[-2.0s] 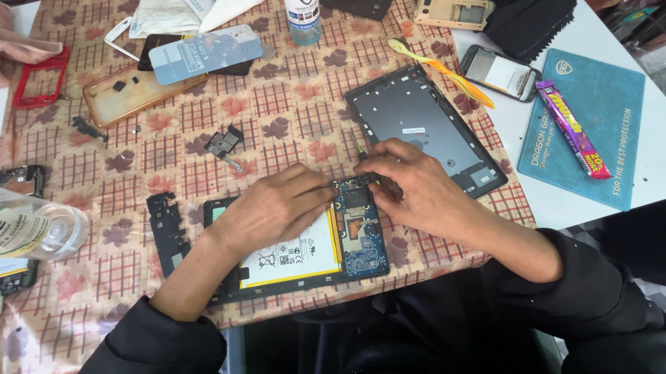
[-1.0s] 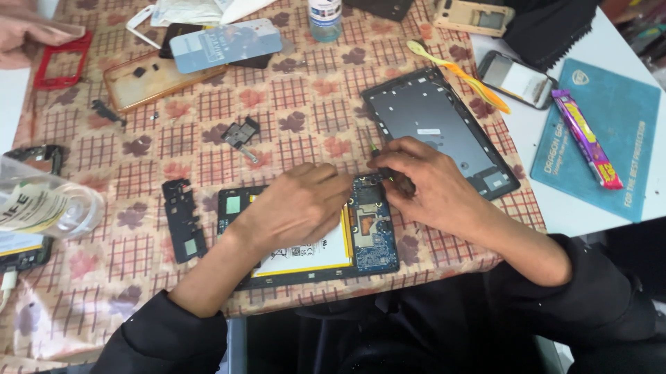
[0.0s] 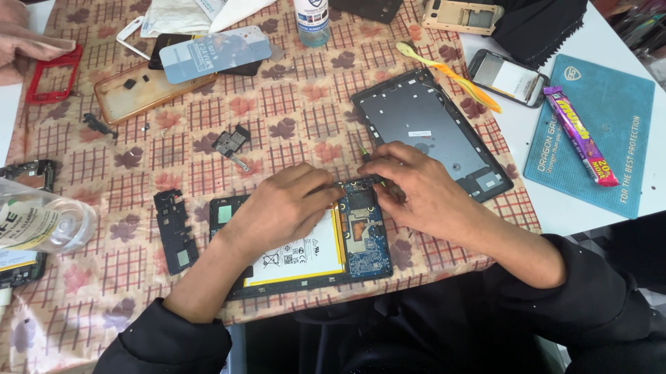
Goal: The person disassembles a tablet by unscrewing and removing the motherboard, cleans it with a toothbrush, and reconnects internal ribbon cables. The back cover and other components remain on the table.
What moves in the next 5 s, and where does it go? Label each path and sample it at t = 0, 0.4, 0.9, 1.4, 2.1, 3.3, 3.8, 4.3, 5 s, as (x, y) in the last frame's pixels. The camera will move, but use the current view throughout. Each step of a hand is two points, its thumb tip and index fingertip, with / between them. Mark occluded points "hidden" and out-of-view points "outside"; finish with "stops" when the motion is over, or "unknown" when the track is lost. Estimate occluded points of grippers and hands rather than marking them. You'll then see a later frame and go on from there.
left hand: (327, 209)/(336, 195) (312, 209)/(333, 201) (321, 204)/(335, 192) (333, 205)/(334, 198) (331, 214)/(333, 204) (325, 202)/(335, 189) stops
right hand: (380, 196)/(366, 172) (378, 196)/(366, 173) (381, 190)/(363, 169) (376, 190)/(366, 177) (367, 196)/(359, 184) (362, 204)/(348, 194) (368, 202)/(350, 194) (375, 207)/(346, 189) (374, 207)/(349, 190)

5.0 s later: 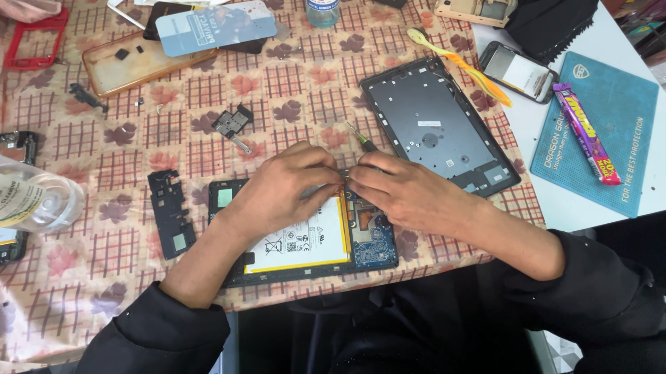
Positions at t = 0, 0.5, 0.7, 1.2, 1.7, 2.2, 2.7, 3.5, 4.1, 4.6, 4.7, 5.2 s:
right hand: (380, 198)/(355, 179) (387, 182)/(351, 178) (387, 181)/(353, 175) (389, 185)/(353, 179) (393, 198)/(355, 182) (388, 199)/(355, 182) (381, 199)/(357, 188) (392, 195)/(360, 190) (389, 184)/(356, 181) (386, 196)/(356, 184) (384, 199)/(356, 184) (383, 208)/(350, 185)

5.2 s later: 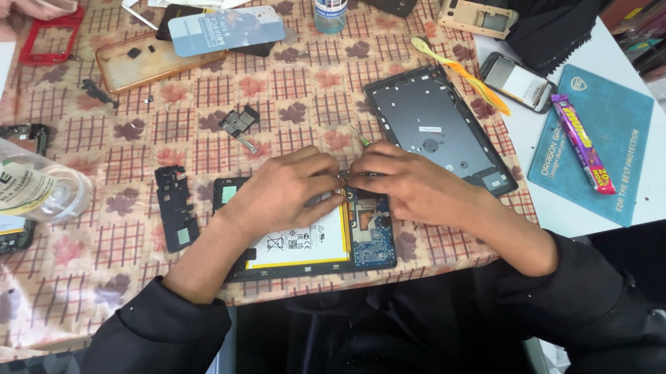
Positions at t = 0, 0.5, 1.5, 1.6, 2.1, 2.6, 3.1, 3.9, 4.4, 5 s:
left hand: (339, 198)/(331, 189) (340, 197)/(337, 186) (335, 190)/(334, 183) (335, 189)/(335, 184) (333, 189)/(333, 182) (335, 190)/(336, 183) (354, 232)/(334, 185) (358, 216)/(343, 183) (357, 215)/(341, 180) (346, 209)/(340, 178)
right hand: (383, 208)/(352, 184) (386, 181)/(354, 179) (385, 196)/(355, 183) (384, 195)/(354, 182) (380, 198)/(350, 180) (386, 178)/(355, 171) (378, 175)/(349, 141) (375, 178)/(345, 125) (375, 178)/(345, 133) (380, 182)/(356, 174)

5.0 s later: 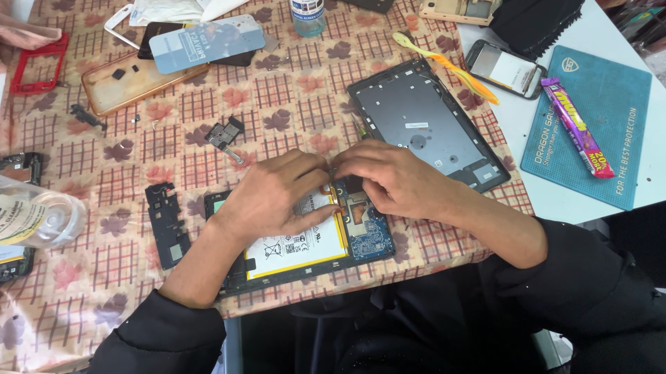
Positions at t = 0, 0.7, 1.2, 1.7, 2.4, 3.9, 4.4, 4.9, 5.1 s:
left hand: (332, 210)/(324, 179) (318, 199)/(321, 189) (318, 203)/(317, 191) (319, 205)/(322, 196) (320, 203)/(322, 194) (323, 197)/(320, 187) (328, 198)/(330, 182) (330, 186)/(330, 180) (327, 186)/(324, 185)
right hand: (366, 180)/(340, 174) (376, 185)/(346, 183) (374, 198)/(350, 202) (371, 202)/(350, 199) (376, 200)/(348, 205) (366, 213)/(356, 216) (383, 174)/(356, 185) (376, 172)/(353, 174) (376, 172)/(354, 173)

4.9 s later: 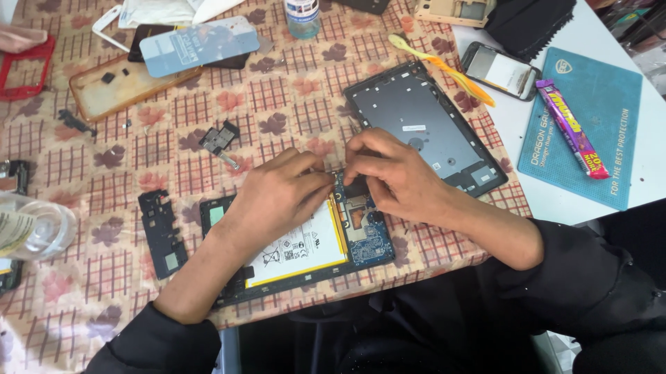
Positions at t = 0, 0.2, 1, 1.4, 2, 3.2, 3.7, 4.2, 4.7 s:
left hand: (328, 191)/(328, 185) (324, 192)/(322, 190) (313, 193)/(319, 190) (323, 191)/(322, 189) (329, 190)/(326, 186) (325, 192)/(330, 180) (323, 200)/(328, 184) (327, 197)/(327, 182) (320, 196)/(322, 183)
right hand: (374, 177)/(351, 180) (374, 177)/(352, 178) (374, 174)/(352, 176) (375, 174)/(353, 177) (376, 173)/(353, 175) (344, 191)/(335, 180) (346, 194)/(336, 189) (341, 191)/(334, 179) (342, 191)/(334, 183)

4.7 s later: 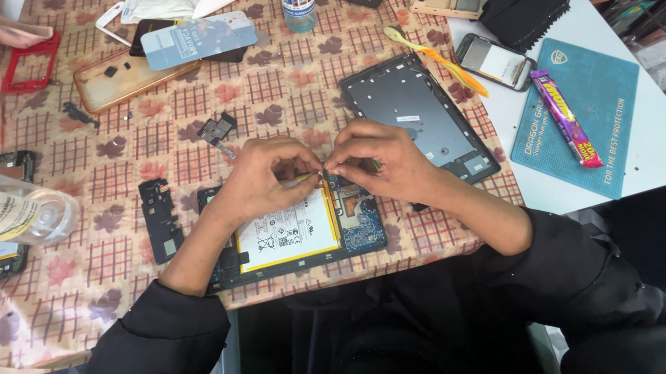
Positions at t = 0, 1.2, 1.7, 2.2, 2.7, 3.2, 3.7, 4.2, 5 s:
left hand: (316, 181)/(318, 168) (320, 176)/(325, 147) (311, 160)/(317, 138) (320, 173)/(315, 166) (319, 171)/(317, 164) (316, 170)/(316, 165) (321, 178)/(320, 170) (308, 183)/(322, 172) (333, 227)/(317, 183)
right hand: (337, 175)/(329, 166) (352, 169)/(335, 170) (354, 176)/(334, 172) (352, 192)/(336, 169) (354, 189)/(336, 172) (358, 199)/(343, 181) (371, 187)/(337, 166) (364, 172)/(341, 155) (367, 175)/(346, 161)

